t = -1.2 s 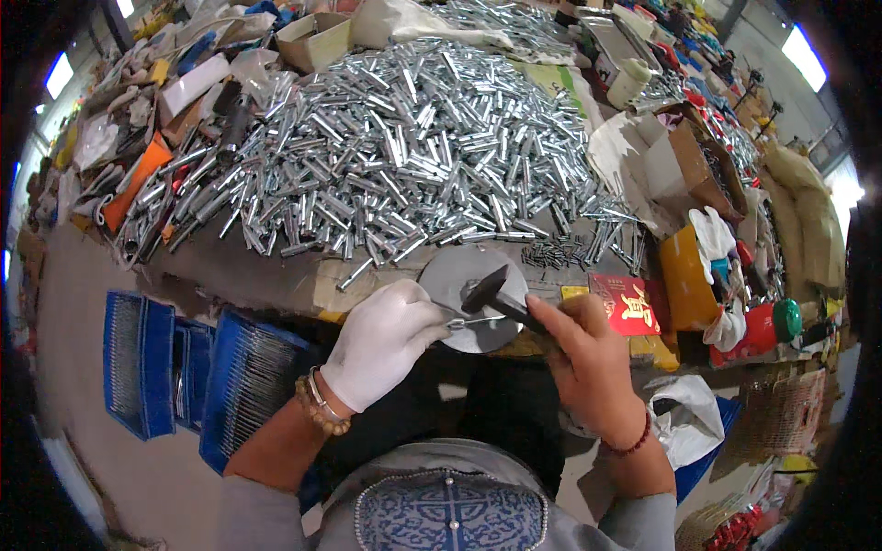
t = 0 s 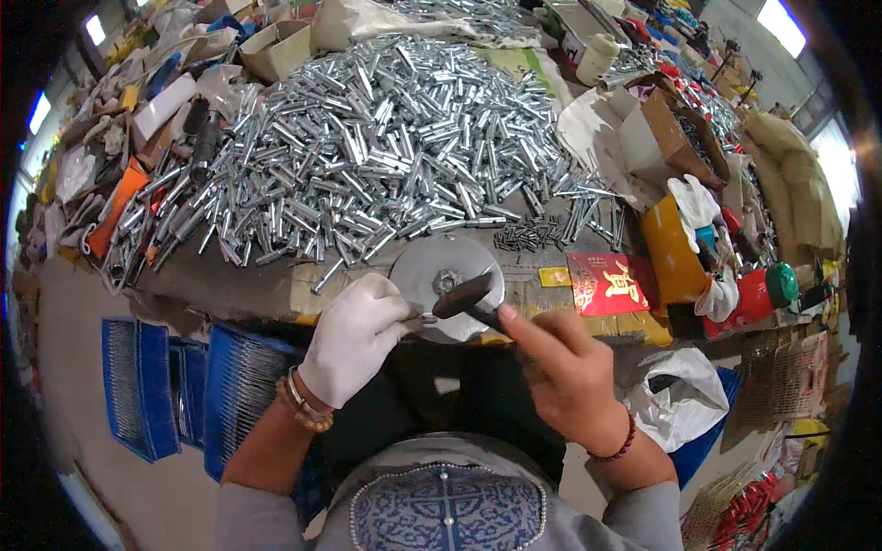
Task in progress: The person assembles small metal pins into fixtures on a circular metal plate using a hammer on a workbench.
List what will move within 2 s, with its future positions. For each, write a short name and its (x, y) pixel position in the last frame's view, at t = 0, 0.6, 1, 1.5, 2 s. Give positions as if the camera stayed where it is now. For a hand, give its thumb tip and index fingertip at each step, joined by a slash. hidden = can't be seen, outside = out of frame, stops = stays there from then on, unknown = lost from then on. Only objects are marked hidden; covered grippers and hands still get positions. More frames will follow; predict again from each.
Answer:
black-handled hammer: (499, 322) (563, 299) (569, 302) (577, 305) (577, 305)
hinged metal fixture with rod: (425, 321) (446, 309) (438, 318) (434, 309) (433, 316)
right hand: (534, 355)/(497, 312) (579, 328)/(565, 281) (497, 304)/(480, 283) (481, 324)/(479, 311) (479, 337)/(473, 314)

